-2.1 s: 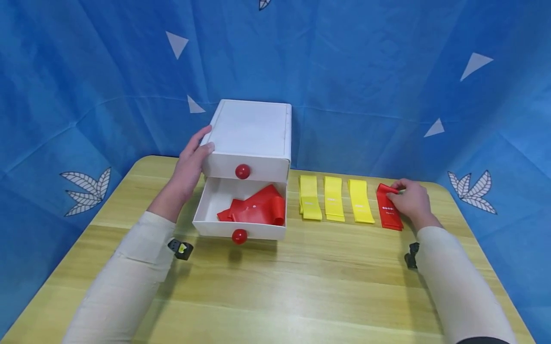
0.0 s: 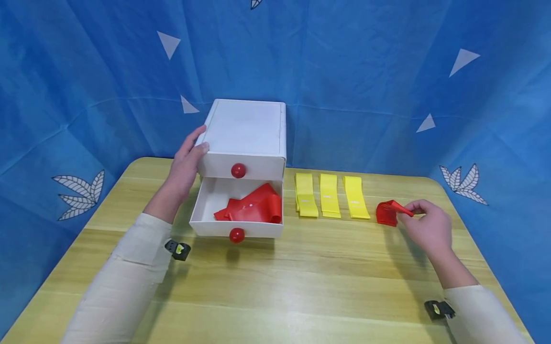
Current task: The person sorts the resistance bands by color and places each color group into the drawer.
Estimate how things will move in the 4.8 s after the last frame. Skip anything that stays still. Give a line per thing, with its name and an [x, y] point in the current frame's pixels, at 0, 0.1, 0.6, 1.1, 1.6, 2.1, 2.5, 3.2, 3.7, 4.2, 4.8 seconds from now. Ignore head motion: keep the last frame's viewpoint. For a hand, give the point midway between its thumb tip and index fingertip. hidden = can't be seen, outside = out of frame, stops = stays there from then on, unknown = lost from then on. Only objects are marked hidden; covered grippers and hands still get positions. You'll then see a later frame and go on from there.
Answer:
red resistance band: [389, 212] [390, 214] [388, 225] [365, 211] [333, 191] [290, 184] [230, 202] [228, 204] [239, 207] [244, 207] [244, 207]
right hand: [403, 211] [404, 213] [406, 216] [384, 208] [356, 188] [307, 179] [248, 192] [245, 199] [257, 199] [271, 200] [257, 235]

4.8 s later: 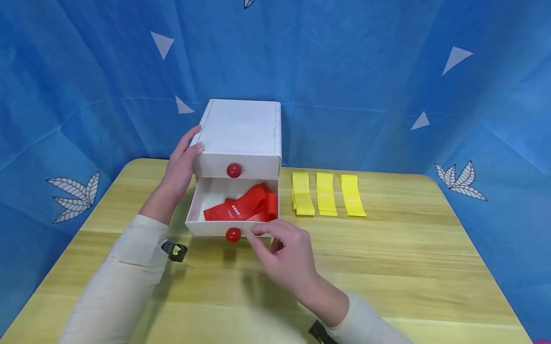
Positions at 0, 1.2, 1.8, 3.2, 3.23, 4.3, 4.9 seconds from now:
white drawer with red knob: [233, 213] [233, 213] [233, 212] [237, 195] [237, 195] [237, 187] [238, 187]
right hand: [252, 234] [235, 237] [235, 234] [238, 199] [238, 199] [240, 190] [247, 203]

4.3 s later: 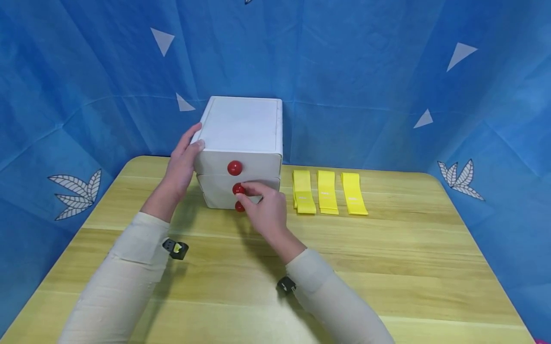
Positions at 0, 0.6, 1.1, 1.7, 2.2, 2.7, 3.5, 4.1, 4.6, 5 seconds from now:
white drawer with red knob: [237, 202] [237, 202] [237, 202] [239, 201] [239, 201] [240, 202] [239, 206] [238, 212] [237, 218] [236, 222]
right hand: [241, 189] [248, 202] [244, 205] [242, 204] [241, 203] [241, 204] [238, 215] [237, 228] [236, 240] [236, 248]

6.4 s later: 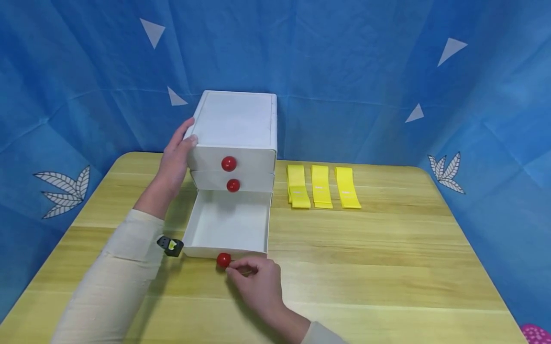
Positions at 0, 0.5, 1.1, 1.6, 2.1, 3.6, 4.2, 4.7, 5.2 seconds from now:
right hand: [230, 267] [238, 270] [274, 234] [297, 181] [301, 145] [299, 167] [298, 172] [304, 174] [311, 176]

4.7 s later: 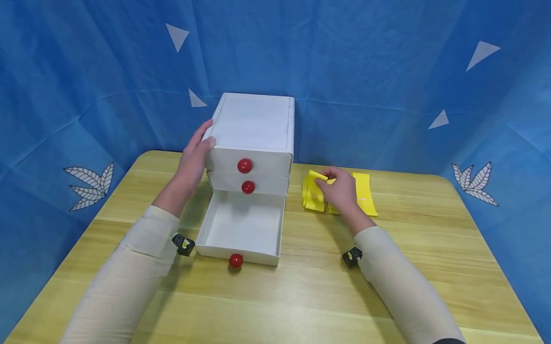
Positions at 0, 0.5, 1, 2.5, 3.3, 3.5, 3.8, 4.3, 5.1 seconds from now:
yellow resistance band: [313, 192] [316, 195] [315, 197] [229, 228] [249, 226] [252, 228] stops
right hand: [318, 178] [326, 180] [327, 185] [244, 215] [265, 209] [269, 208] [280, 205] [305, 196] [325, 176]

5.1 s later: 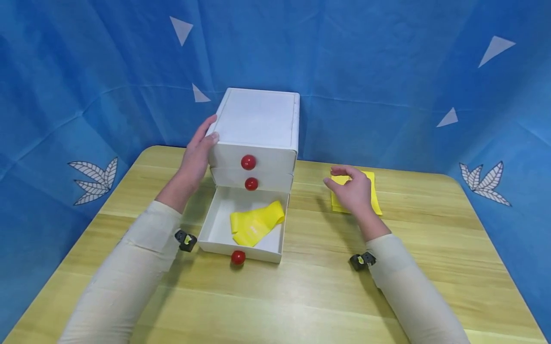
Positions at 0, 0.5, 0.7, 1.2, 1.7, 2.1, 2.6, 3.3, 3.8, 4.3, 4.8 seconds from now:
yellow resistance band: [337, 196] [337, 196] [337, 196] [337, 196] [339, 190] [340, 192] [341, 193] [346, 199] [335, 201] [301, 212] [253, 212]
right hand: [330, 174] [335, 170] [337, 170] [340, 169] [342, 172] [345, 174] [350, 176] [358, 183] [355, 183] [323, 185] [269, 196]

